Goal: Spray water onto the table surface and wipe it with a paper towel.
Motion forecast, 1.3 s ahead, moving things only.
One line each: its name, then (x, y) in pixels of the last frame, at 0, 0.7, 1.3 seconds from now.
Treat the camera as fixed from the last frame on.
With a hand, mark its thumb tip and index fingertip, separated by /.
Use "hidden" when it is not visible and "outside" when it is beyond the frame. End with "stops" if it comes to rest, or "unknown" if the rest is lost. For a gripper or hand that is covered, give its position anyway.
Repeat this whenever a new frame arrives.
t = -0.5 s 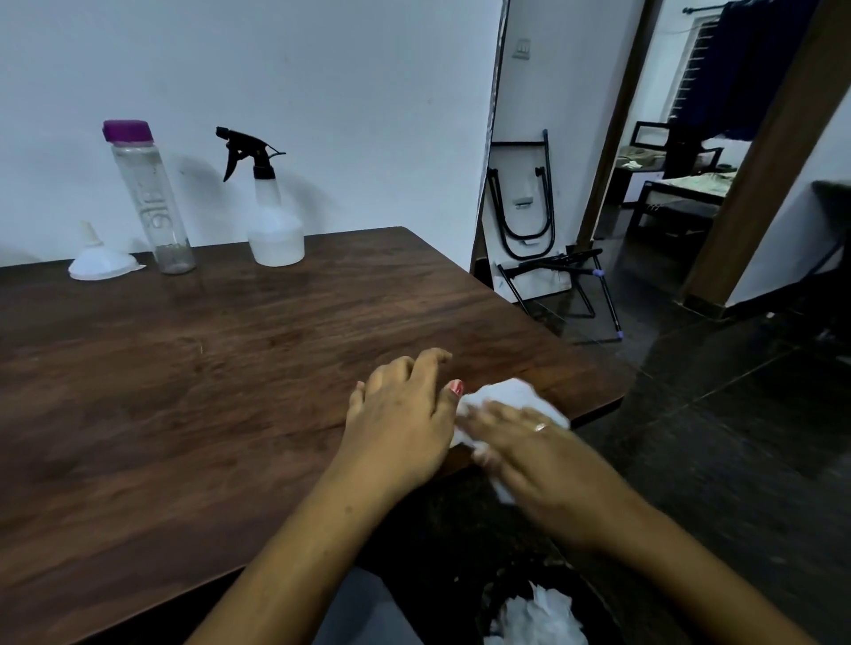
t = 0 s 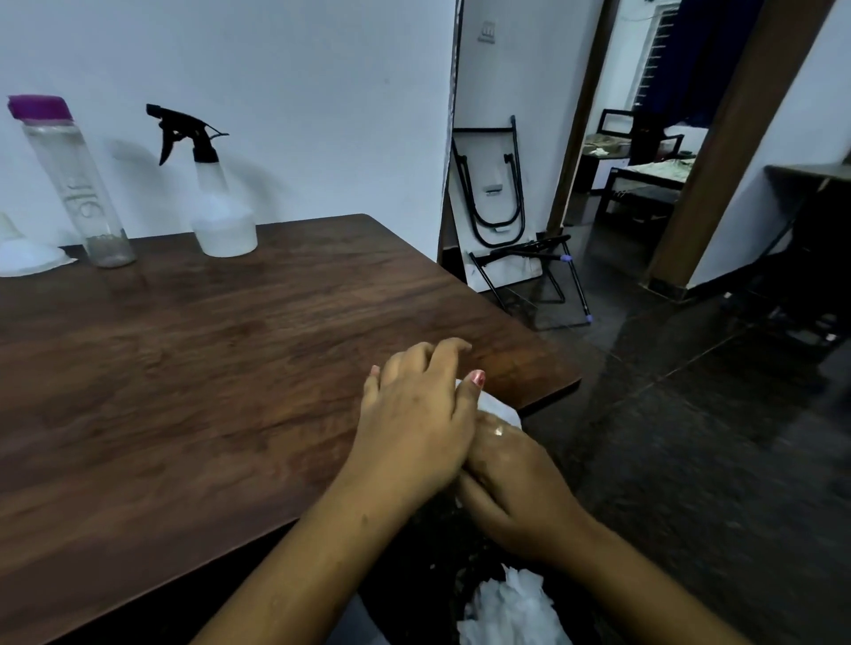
white paper towel: (495, 408) (550, 587) (526, 609)
left hand: (476, 366)/(474, 334) (542, 562)/(541, 556) (511, 580)/(514, 577)
right hand: (444, 460)/(431, 462) (560, 552)/(544, 532) (536, 622)/(538, 625)

